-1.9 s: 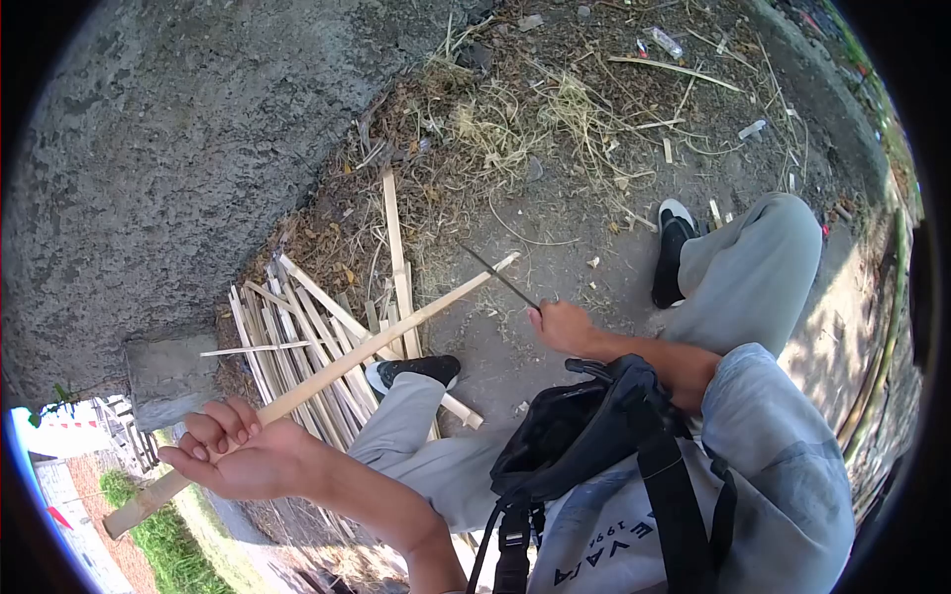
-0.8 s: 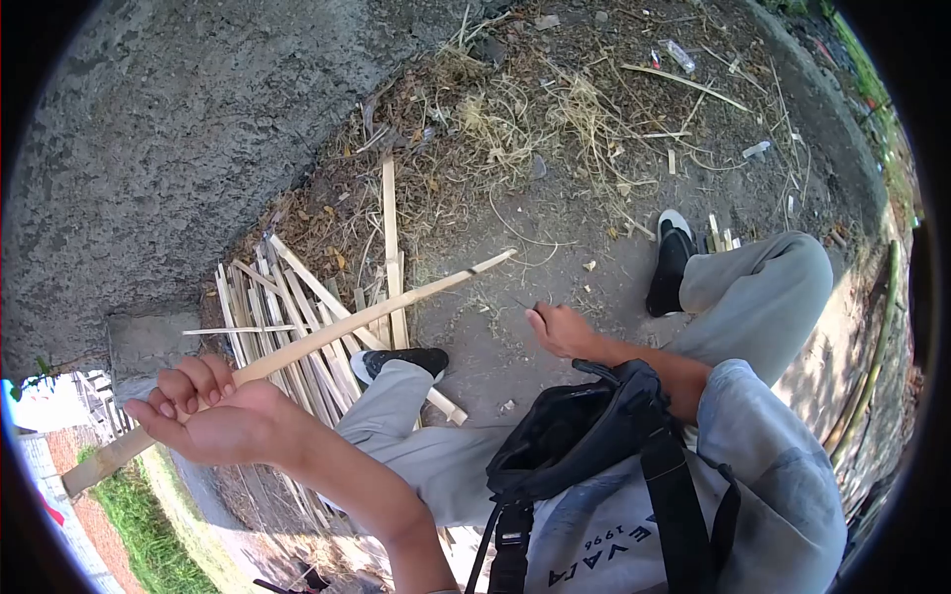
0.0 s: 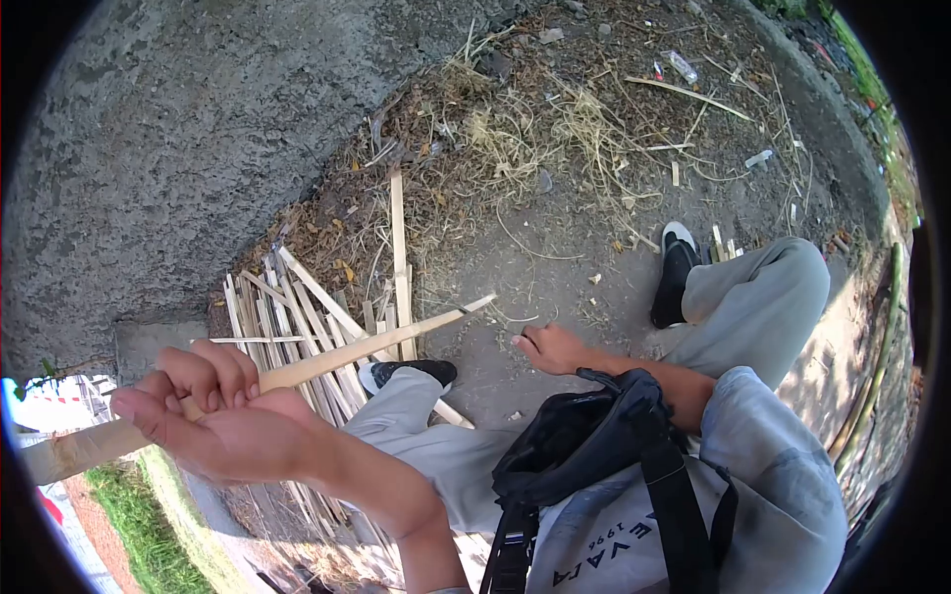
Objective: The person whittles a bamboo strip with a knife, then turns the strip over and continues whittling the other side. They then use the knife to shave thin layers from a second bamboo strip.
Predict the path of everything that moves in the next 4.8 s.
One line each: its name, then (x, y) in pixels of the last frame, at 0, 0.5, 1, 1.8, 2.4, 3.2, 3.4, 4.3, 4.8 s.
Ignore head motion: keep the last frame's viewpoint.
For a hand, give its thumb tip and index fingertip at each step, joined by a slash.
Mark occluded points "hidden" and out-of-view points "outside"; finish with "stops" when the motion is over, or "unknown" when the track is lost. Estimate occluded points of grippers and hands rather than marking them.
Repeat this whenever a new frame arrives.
long flat bamboo strip: (312, 367) (301, 359) (305, 371) (307, 386) (286, 383) (314, 368) (313, 369) (292, 378) (288, 406)
long knife with wooden handle: (513, 336) (531, 325) (501, 328) (512, 332) (495, 315) (498, 326) (514, 343) (526, 345) (550, 296)
left hand: (114, 411)/(188, 430) (118, 393)/(180, 420) (131, 410)/(186, 437) (139, 428)/(191, 454) (128, 408)/(184, 435) (132, 397)/(189, 434) (131, 396)/(190, 433) (125, 400)/(178, 424) (129, 465)/(151, 423)
right hand: (520, 337)/(533, 343) (541, 339)/(552, 349) (521, 341)/(533, 350) (530, 346)/(541, 355) (512, 334)/(525, 345) (518, 340)/(530, 350) (529, 349)/(542, 357) (536, 354)/(555, 356) (553, 317)/(572, 321)

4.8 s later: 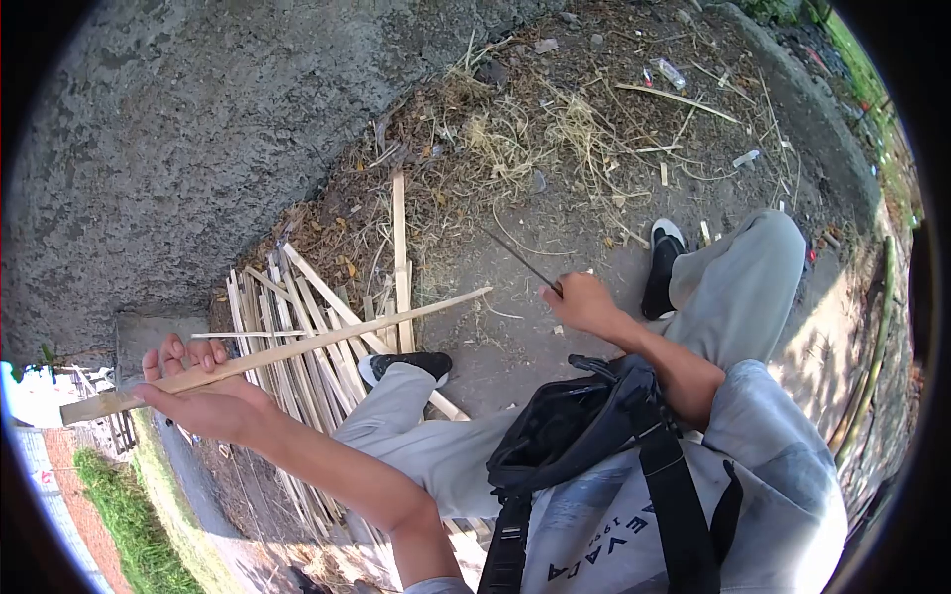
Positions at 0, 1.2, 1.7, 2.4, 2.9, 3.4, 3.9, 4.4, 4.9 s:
long flat bamboo strip: (294, 349) (315, 324) (307, 333) (316, 322) (323, 313) (322, 319) (307, 328) (292, 354) (303, 425)
long knife with wooden handle: (541, 278) (501, 296) (506, 294) (510, 296) (503, 306) (503, 304) (511, 304) (526, 306) (530, 308)
left hand: (130, 393)/(160, 356) (136, 395)/(179, 363) (140, 403)/(184, 381) (137, 393)/(182, 371) (136, 386)/(186, 365) (141, 399)/(190, 379) (145, 409)/(198, 383) (164, 410)/(204, 408) (158, 528)/(189, 514)
right hand: (544, 296)/(563, 301) (510, 298)/(525, 311) (514, 299)/(527, 309) (516, 301)/(530, 312) (513, 307)/(524, 317) (512, 312)/(524, 325) (520, 311)/(533, 328) (536, 314)/(551, 331) (540, 315)/(558, 326)

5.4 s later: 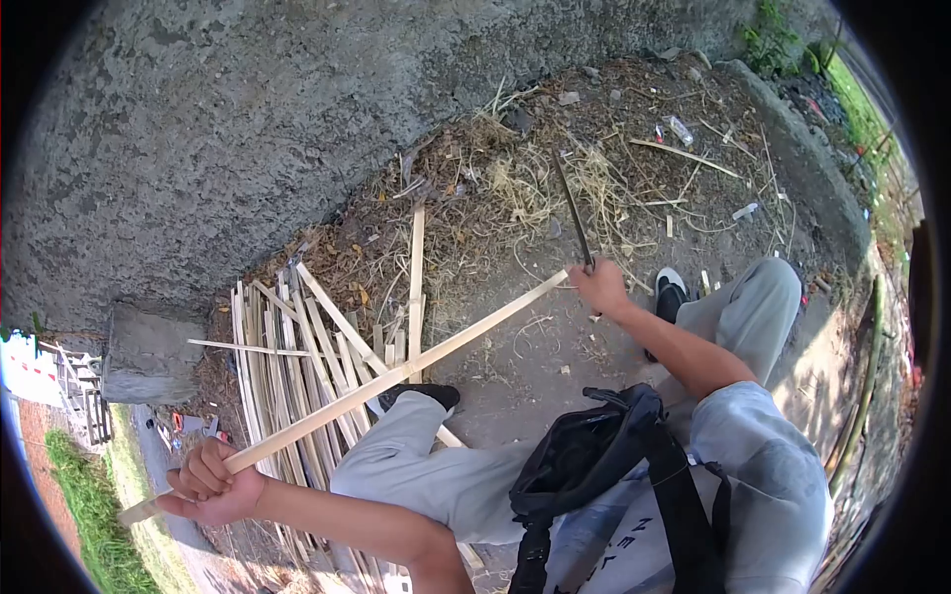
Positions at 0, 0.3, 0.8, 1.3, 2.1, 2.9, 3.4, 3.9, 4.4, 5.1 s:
long flat bamboo strip: (354, 399) (413, 352) (405, 325) (448, 315) (460, 317) (380, 306) (395, 302) (470, 302) stops
long knife with wooden handle: (581, 238) (646, 179) (653, 179) (640, 163) (633, 162) (679, 150) (717, 143) (703, 146) (694, 154) (691, 165)
left hand: (159, 499)/(199, 497) (164, 477)/(200, 477) (164, 499)/(196, 493) (162, 481)/(196, 481) (164, 484)/(195, 493) (174, 500)/(202, 508) (173, 494)/(201, 500) (172, 489)/(200, 493) (171, 489)/(199, 494) (175, 503)/(202, 498)
right hand: (571, 268)/(584, 280) (640, 217)/(649, 222) (640, 212)/(652, 221) (636, 202)/(639, 207) (638, 207)/(641, 207) (663, 185)/(676, 197) (683, 155)/(688, 169) (666, 172)/(685, 180) (659, 180)/(678, 185) (658, 175)/(668, 183)

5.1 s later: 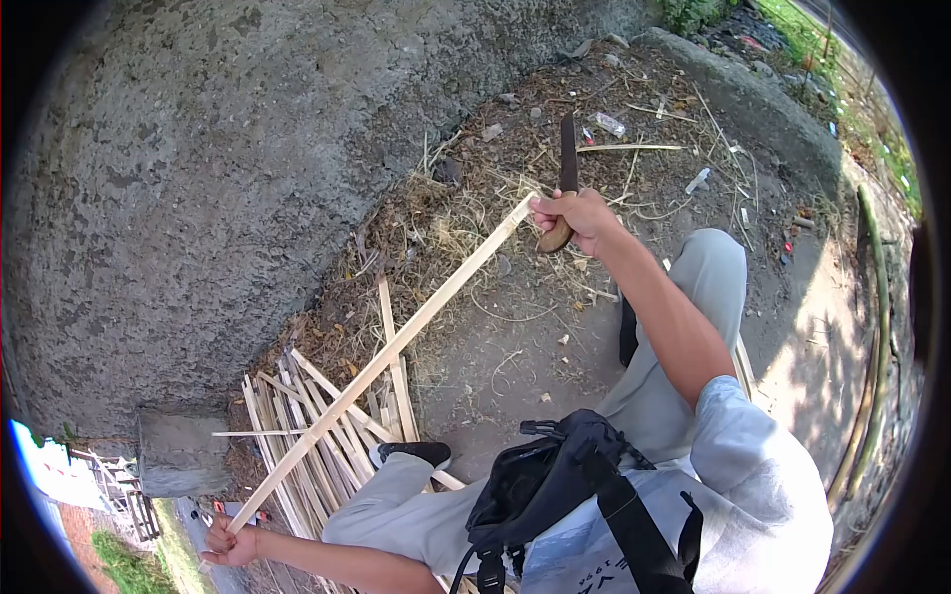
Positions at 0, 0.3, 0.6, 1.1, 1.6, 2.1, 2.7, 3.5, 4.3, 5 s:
long flat bamboo strip: (367, 377) (366, 379) (369, 357) (375, 346) (265, 363) (346, 356) (369, 381) (369, 404) (314, 412) (300, 427)
long knife with wooden handle: (569, 175) (569, 176) (577, 162) (605, 145) (552, 160) (569, 171) (522, 181) (523, 201) (521, 205) (519, 288)
left hand: (203, 556)/(225, 552) (203, 558)/(225, 551) (197, 541)/(221, 540) (191, 530)/(217, 534) (188, 526)/(219, 531) (189, 533)/(214, 533) (192, 542)/(215, 537) (199, 555)/(216, 543) (181, 500)/(214, 507) (179, 510)/(211, 522)
right hand: (536, 200)/(550, 203) (534, 204)/(553, 203) (543, 184)/(559, 185) (553, 175)/(575, 175) (521, 214)/(541, 208) (542, 218)/(556, 210) (541, 220)/(541, 222) (554, 241)/(556, 234) (538, 250)/(546, 245) (526, 309)/(545, 297)

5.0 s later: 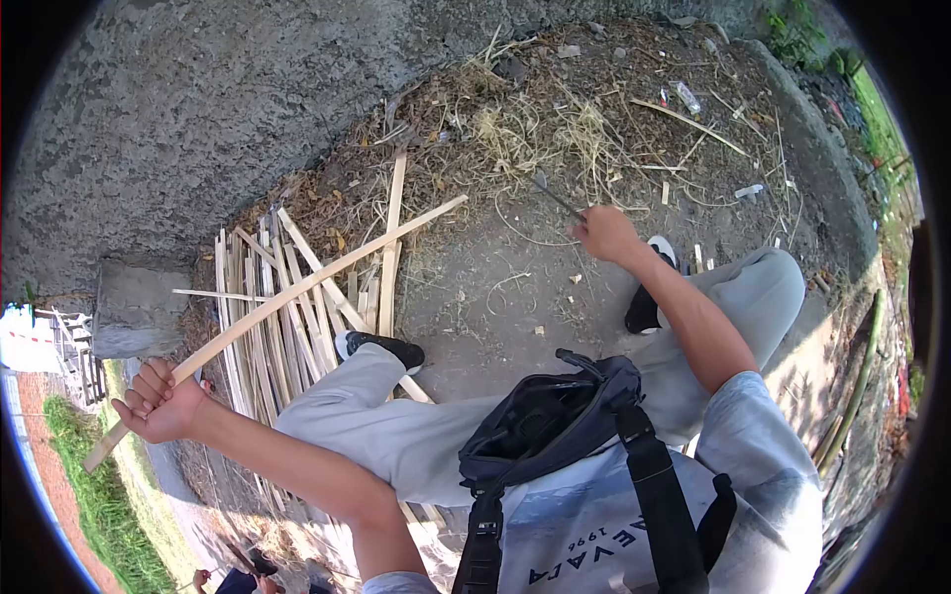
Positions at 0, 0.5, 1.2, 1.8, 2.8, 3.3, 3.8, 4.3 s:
long flat bamboo strip: (279, 300) (255, 347) (240, 371) (240, 359) (306, 297) (336, 297) (339, 290) (331, 284)
long knife with wooden handle: (569, 209) (484, 322) (523, 274) (549, 266) (647, 176) (663, 192) (648, 194) (648, 196)
left hand: (113, 399)/(149, 417) (125, 426)/(155, 443) (129, 430)/(158, 448) (124, 417)/(153, 436) (120, 363)/(151, 368) (128, 316)/(162, 331) (132, 303)/(176, 317) (121, 307)/(176, 303)
right hand: (571, 234)/(592, 229) (495, 329)/(507, 331) (539, 286)/(554, 289) (568, 275)/(574, 269) (639, 191)/(638, 203) (645, 192)/(650, 209) (630, 196)/(632, 211) (631, 196)/(634, 213)

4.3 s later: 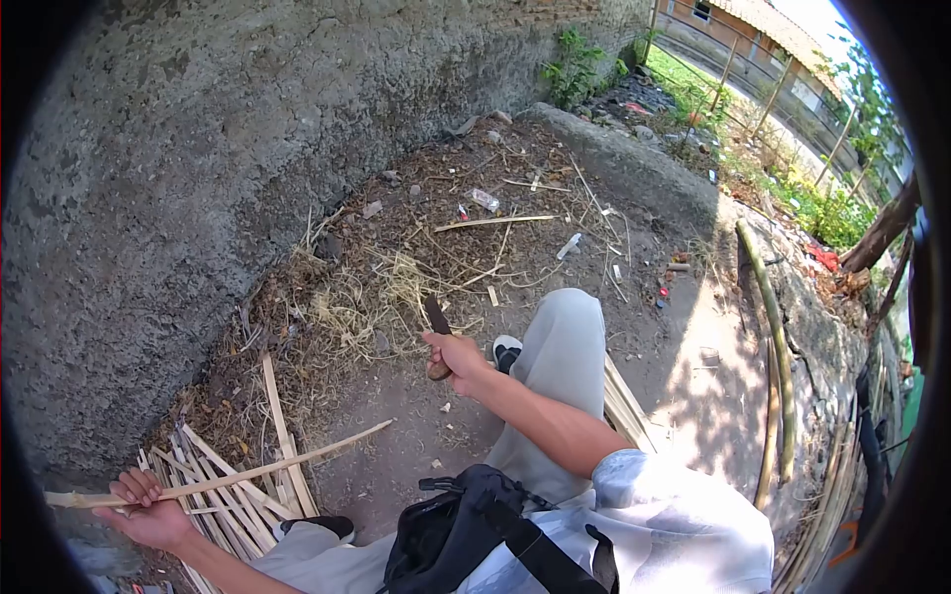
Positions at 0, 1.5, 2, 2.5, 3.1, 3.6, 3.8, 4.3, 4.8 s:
long flat bamboo strip: (229, 480) (200, 461) (208, 461) (225, 459) (220, 442) (211, 462) (210, 448) (230, 463) (237, 482)
long knife with wooden handle: (440, 325) (433, 324) (434, 325) (438, 320) (351, 416) (345, 437) (322, 429) (319, 443) (342, 437)
left hand: (97, 505)/(133, 504) (116, 469)/(120, 466) (110, 472)/(122, 436) (130, 450)/(150, 450) (150, 421)/(180, 454) (177, 453)/(205, 481) (179, 436)/(203, 464) (222, 463)/(211, 478) (232, 496)/(212, 502)
right hand: (426, 333)/(435, 344) (422, 331)/(431, 340) (422, 330)/(432, 340) (421, 327)/(430, 337) (369, 434)/(368, 416) (368, 446)/(383, 457) (340, 442)/(356, 451) (335, 449)/(362, 467) (353, 453)/(376, 466)

